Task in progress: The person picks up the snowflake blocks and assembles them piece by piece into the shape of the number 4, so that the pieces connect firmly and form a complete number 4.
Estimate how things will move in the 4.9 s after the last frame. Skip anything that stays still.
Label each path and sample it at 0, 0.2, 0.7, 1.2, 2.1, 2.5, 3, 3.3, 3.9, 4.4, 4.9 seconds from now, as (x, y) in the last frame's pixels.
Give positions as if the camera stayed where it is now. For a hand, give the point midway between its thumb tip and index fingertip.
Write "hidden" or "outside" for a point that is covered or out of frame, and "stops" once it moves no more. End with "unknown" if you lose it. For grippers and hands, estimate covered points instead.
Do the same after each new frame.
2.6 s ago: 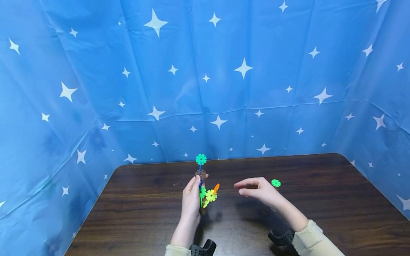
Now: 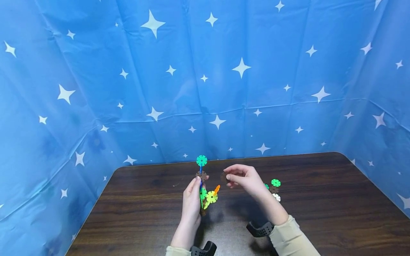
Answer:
multicolored snowflake block assembly: (204, 188) (204, 189) (204, 188) (202, 189) (203, 187) (207, 180) (205, 174) stops
brown snowflake block: (225, 176) (223, 176) (220, 180) (217, 182) (218, 181) (223, 176) (223, 173) (221, 175) (221, 178) (223, 177) (224, 177)
left hand: (199, 173) (199, 173) (199, 173) (198, 173) (198, 175) (199, 172) (206, 174) (204, 174) (206, 175) stops
right hand: (220, 171) (218, 170) (215, 174) (214, 177) (214, 176) (218, 171) (219, 168) (217, 172) (218, 173) (244, 180) (263, 197)

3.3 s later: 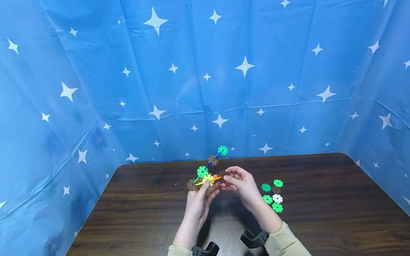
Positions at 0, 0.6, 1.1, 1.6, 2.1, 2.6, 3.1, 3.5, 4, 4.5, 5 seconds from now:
green snowflake block: (277, 207) (277, 207) (277, 207) (277, 207) (278, 208) (277, 209) (278, 206) (258, 187) (239, 175) (236, 175) (234, 176)
right hand: (219, 171) (220, 172) (246, 180) (265, 198) (266, 201) (266, 202) (265, 198) (248, 182) (232, 172) (229, 173) (228, 174)

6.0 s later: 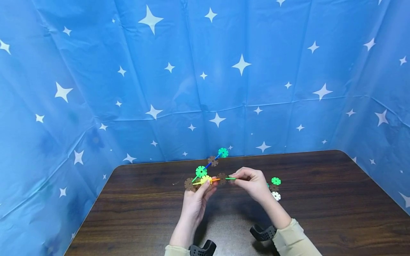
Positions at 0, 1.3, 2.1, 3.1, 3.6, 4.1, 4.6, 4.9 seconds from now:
green snowflake block: (265, 198) (265, 198) (265, 197) (264, 197) (248, 179) (240, 176) (238, 177) (237, 179)
right hand: (225, 175) (251, 180) (255, 191) (255, 190) (239, 174) (232, 171) stops

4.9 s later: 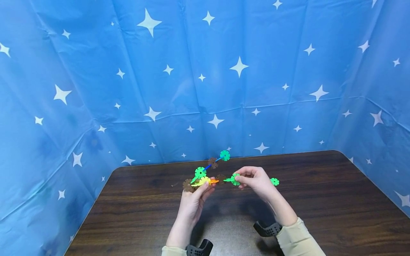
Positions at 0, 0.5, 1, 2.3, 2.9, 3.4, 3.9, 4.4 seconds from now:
multicolored snowflake block assembly: (204, 175) (204, 175) (202, 178) (197, 184) stops
brown snowflake block: (221, 179) (220, 179) (219, 182) (214, 187) stops
green snowflake block: (229, 180) (228, 179) (227, 180) (222, 187) stops
green snowflake block: (236, 179) (236, 178) (235, 178) (229, 184) stops
left hand: (205, 176) (204, 175) (207, 175) (211, 178) stops
right hand: (228, 174) (228, 172) (226, 173) (228, 173) (262, 187) (265, 194) stops

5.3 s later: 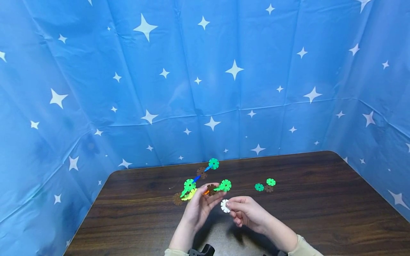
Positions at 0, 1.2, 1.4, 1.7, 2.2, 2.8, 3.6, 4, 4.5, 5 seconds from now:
white snowflake block: (226, 206) (211, 200) stops
green snowflake block: (271, 182) (271, 182) (271, 182) (271, 182) (271, 182) (271, 182) (271, 182) (271, 182) (271, 181) (244, 192)
right hand: (221, 200) (207, 196) (208, 196) (209, 196) (207, 195) (227, 193) (262, 174) (261, 176) (260, 176) (238, 189)

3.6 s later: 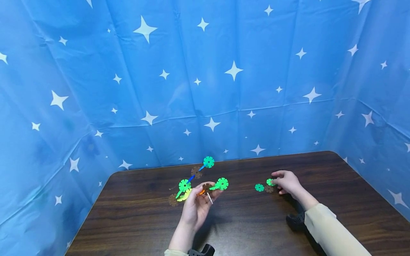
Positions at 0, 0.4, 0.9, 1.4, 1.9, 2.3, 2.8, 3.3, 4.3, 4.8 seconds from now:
green snowflake block: (270, 182) (271, 182) (271, 181) (244, 192) (220, 208) (216, 208) (213, 207) (214, 208) (211, 205) (214, 204)
right hand: (262, 174) (261, 176) (260, 177) (238, 189) (216, 204) (212, 204) (210, 203) (210, 204) (208, 201) (210, 200)

